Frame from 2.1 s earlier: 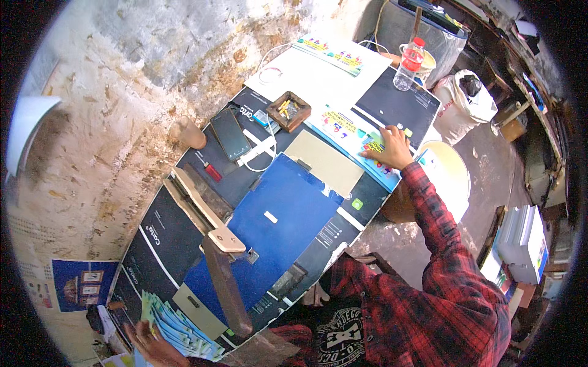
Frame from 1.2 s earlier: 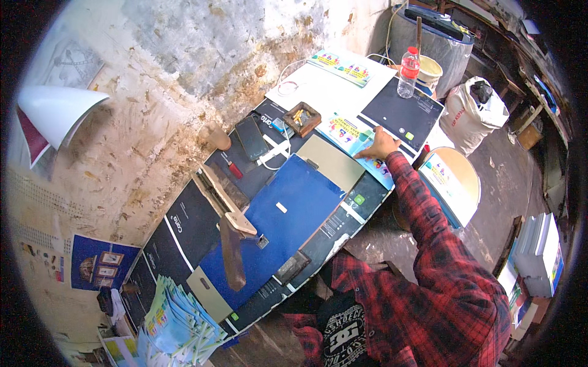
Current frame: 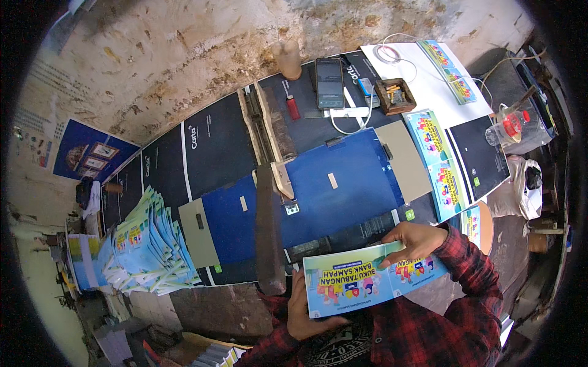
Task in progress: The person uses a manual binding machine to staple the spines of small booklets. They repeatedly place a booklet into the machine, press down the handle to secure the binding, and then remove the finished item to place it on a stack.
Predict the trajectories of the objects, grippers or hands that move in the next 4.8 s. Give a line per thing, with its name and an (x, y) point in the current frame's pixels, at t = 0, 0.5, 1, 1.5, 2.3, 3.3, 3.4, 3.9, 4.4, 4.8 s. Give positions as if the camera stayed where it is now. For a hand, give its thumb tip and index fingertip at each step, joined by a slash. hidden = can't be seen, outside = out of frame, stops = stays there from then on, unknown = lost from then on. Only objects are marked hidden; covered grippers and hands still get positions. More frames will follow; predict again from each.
light blue printed booklet: (377, 275) (347, 236) (313, 218) (340, 213) (331, 212) (338, 201) (331, 202) (324, 202) (307, 204) (330, 199)
left hand: (346, 318)/(325, 279) (304, 257)/(304, 250) (259, 250)/(263, 244) (287, 236)/(292, 230) (263, 240)/(268, 234) (269, 229)/(277, 230) (261, 231)/(270, 231) (256, 232)/(263, 235) (243, 228)/(252, 226) (258, 232)/(265, 228)
right hand: (382, 267)/(386, 262) (349, 211)/(351, 197) (327, 218)/(338, 188) (366, 209)/(396, 170) (362, 198)/(387, 169) (380, 185)/(390, 169) (369, 188)/(382, 169) (360, 189)/(374, 168) (336, 200)/(346, 172) (351, 195)/(352, 173)

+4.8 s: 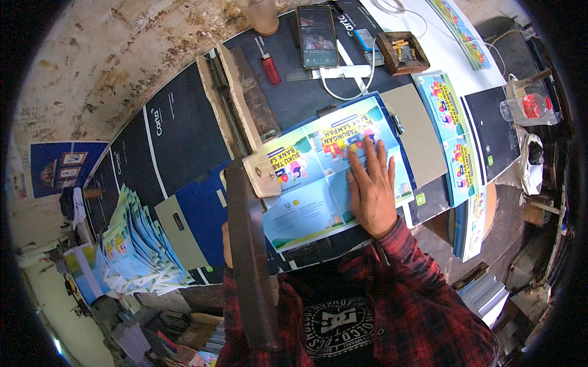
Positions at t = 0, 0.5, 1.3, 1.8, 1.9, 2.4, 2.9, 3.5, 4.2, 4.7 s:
light blue printed booklet: (326, 179) (301, 187) (322, 180) (336, 175) (334, 174) (328, 177) (334, 170) stops
left hand: (246, 221)/(253, 214) (230, 218)/(236, 215) (232, 219)/(245, 210) (250, 208)/(256, 204) (247, 209)/(251, 206) (246, 213)/(253, 208) (254, 201)/(258, 198) (265, 217)/(249, 195) (283, 217)/(262, 198) (287, 225)/(264, 203)
right hand: (351, 177)/(352, 150) (315, 195)/(313, 164) (318, 190)/(328, 154) (329, 181)/(341, 144) (320, 183)/(333, 147) (310, 185)/(322, 151) (295, 185)/(310, 151) (291, 186)/(301, 151) (311, 177)/(322, 142) (346, 162)/(365, 129)

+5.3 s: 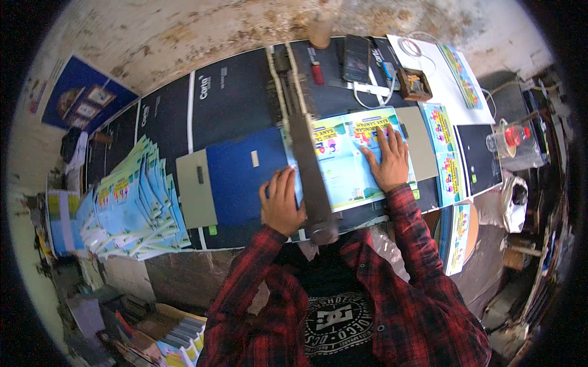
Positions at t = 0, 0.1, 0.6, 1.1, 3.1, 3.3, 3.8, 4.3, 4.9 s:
light blue printed booklet: (354, 158) (356, 158) (346, 158) (356, 161) (323, 162) (325, 165) (328, 167) (280, 176) (287, 173)
dark metal binding machine handle: (311, 179) (311, 179) (311, 179) (307, 164) (302, 194) (310, 193) (314, 177) stops
left hand: (303, 197)/(290, 173) (308, 192)/(293, 169) (305, 191)/(290, 168) (312, 196)/(299, 170) (298, 189)/(287, 168) (298, 188)/(287, 166) (272, 179)/(263, 172) (215, 190)/(221, 189) (221, 185)/(214, 181)
right hand: (365, 150)/(381, 129) (368, 149)/(383, 128) (299, 106)/(324, 60) (280, 218)/(292, 168) (294, 204)/(299, 162) (307, 191)/(308, 140) (366, 184)/(378, 152) (304, 198)/(316, 161) (318, 192)/(328, 158)

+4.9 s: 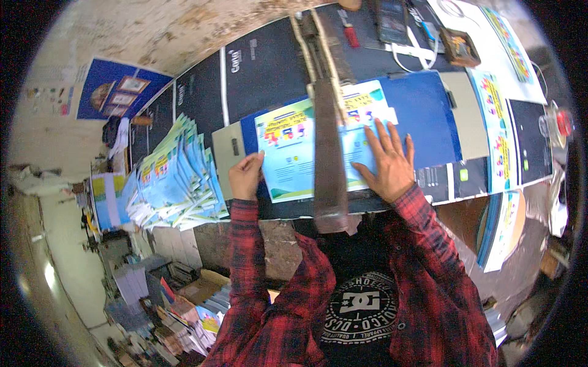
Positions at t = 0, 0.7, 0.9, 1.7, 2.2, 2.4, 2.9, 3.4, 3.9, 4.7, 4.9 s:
dark metal binding machine handle: (329, 156) (329, 156) (329, 156) (329, 156) (329, 156) (329, 156) (329, 156) (329, 156) (329, 156) (281, 142) (330, 132)
left hand: (259, 155)/(253, 151) (338, 164)/(313, 141) (339, 164)/(314, 143) (283, 154)/(267, 148) (268, 152)/(281, 150) (269, 156)/(273, 155) (266, 152)/(269, 151) (270, 152)/(273, 152) (303, 165)/(283, 148) (333, 166)/(311, 146) (337, 167)/(314, 146)
right hand: (358, 163)/(368, 127) (337, 95)/(351, 46) (248, 143)/(248, 71) (383, 155)/(389, 122) (370, 164)/(381, 128) (365, 164)/(374, 127) (361, 166)/(370, 130) (359, 168)/(369, 131) (360, 167)/(374, 132) (296, 184)/(294, 114) (317, 192)/(324, 140)

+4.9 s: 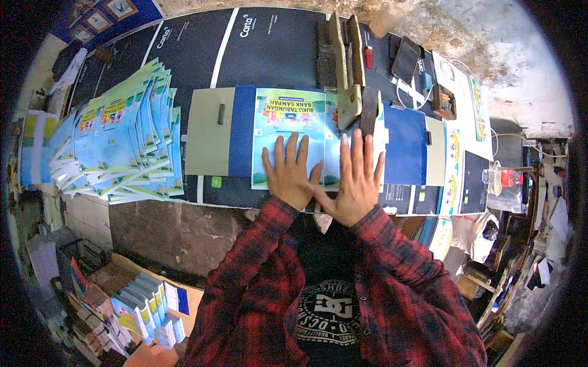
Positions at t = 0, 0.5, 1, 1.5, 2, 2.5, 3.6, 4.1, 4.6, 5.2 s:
light blue printed booklet: (323, 138) (325, 135) (305, 133) (298, 132) (298, 132) (298, 134) (292, 134) (290, 133) (288, 133) (124, 130)
dark metal binding machine handle: (367, 128) (388, 145) (388, 145) (388, 145) (388, 145) (388, 145) (388, 145) (363, 120) (393, 147) (393, 147)
left hand: (320, 163)/(303, 136) (320, 159)/(305, 133) (298, 155)/(280, 132) (294, 153)/(272, 130) (321, 162)/(300, 132) (318, 160)/(297, 131) (314, 160)/(293, 131) (306, 158)/(281, 131) (238, 142)/(213, 133) (64, 139)/(60, 140)
right hand: (313, 183)/(344, 133) (398, 141)/(405, 129) (383, 141)/(376, 131) (378, 140)/(372, 129) (371, 141)/(370, 130) (371, 143)/(373, 130) (386, 110)/(393, 52) (328, 180)/(350, 125) (377, 140)/(375, 125) (417, 185)/(416, 170)

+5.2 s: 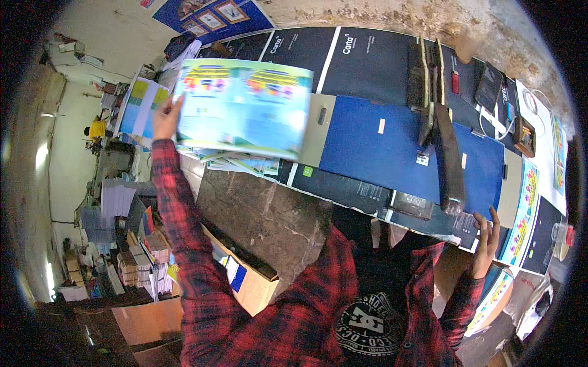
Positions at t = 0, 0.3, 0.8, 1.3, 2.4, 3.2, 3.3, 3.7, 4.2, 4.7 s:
light blue printed booklet: (524, 213) (524, 213) (524, 213) (524, 213) (518, 213) (479, 263) (463, 248) (435, 196) (431, 183) (420, 158)
left hand: (188, 96)/(184, 96) (207, 94)/(196, 86) (338, 248)/(335, 242) (326, 225)/(321, 214) (362, 249)/(365, 229) (445, 275)/(458, 243) (427, 258)/(428, 242) (392, 174)/(391, 166) (364, 176)/(366, 169) (355, 146)/(359, 139)
right hand: (486, 225)/(490, 212) (449, 251)/(452, 239) (420, 282)/(426, 282) (496, 238)/(508, 232) (515, 212)/(526, 224) (496, 259)/(498, 256) (480, 237)/(483, 233) (468, 177)/(486, 160) (477, 205)/(495, 191) (467, 169)/(478, 160)

